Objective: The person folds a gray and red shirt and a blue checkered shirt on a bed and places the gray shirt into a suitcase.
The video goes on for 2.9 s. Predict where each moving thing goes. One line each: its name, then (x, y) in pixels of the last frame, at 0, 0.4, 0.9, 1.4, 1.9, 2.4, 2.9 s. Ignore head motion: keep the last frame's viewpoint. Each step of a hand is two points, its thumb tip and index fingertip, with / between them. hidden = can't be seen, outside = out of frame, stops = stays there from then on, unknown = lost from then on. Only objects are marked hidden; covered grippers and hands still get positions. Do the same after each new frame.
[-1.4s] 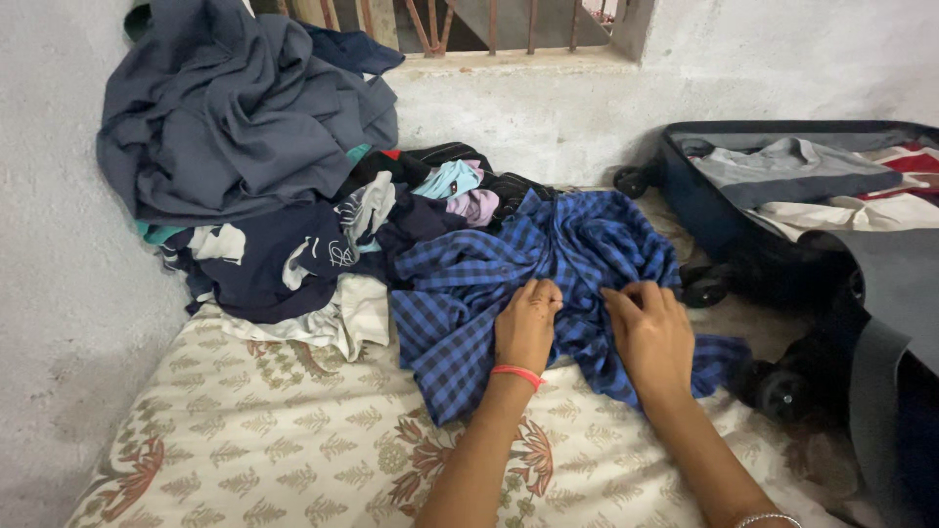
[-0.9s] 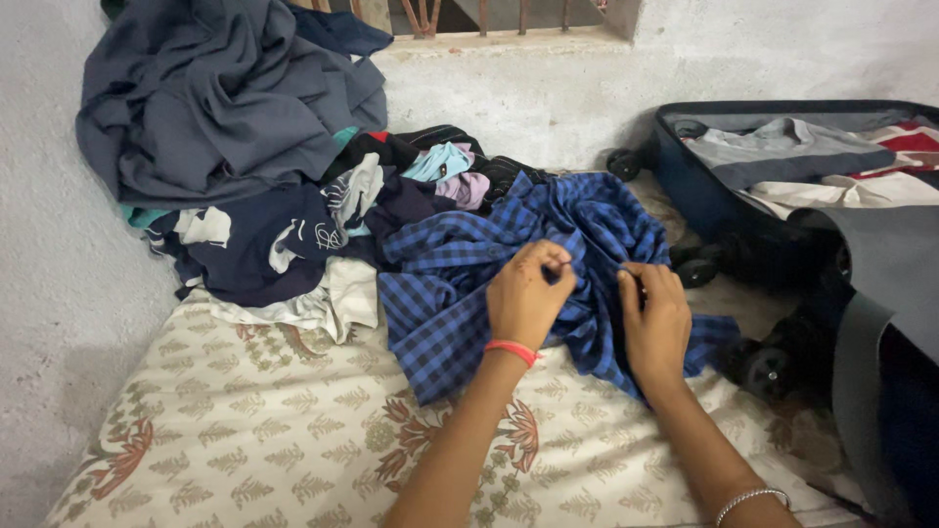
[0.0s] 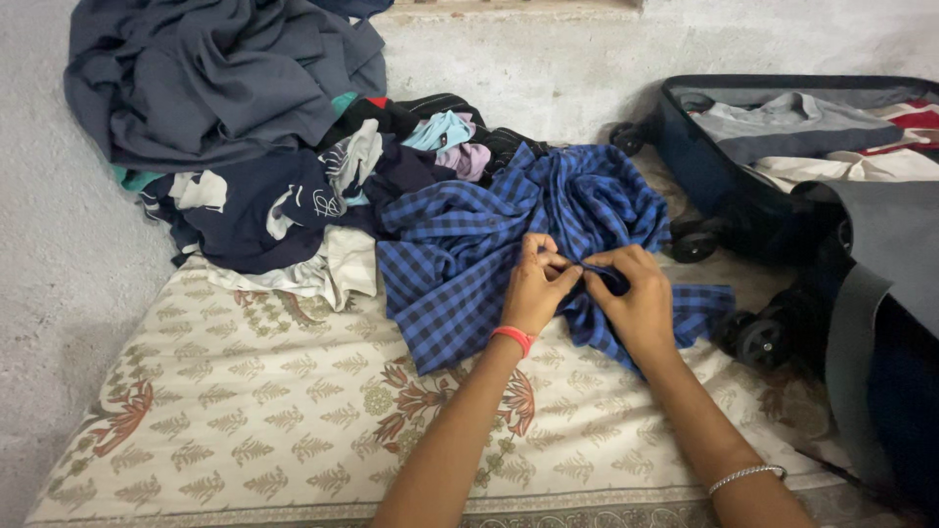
left hand: (577, 268)/(552, 248) (569, 263)/(567, 242) (569, 262)/(582, 246) (573, 261)/(578, 243) (572, 267)/(582, 253) (557, 242)/(552, 223) (578, 243)/(537, 240)

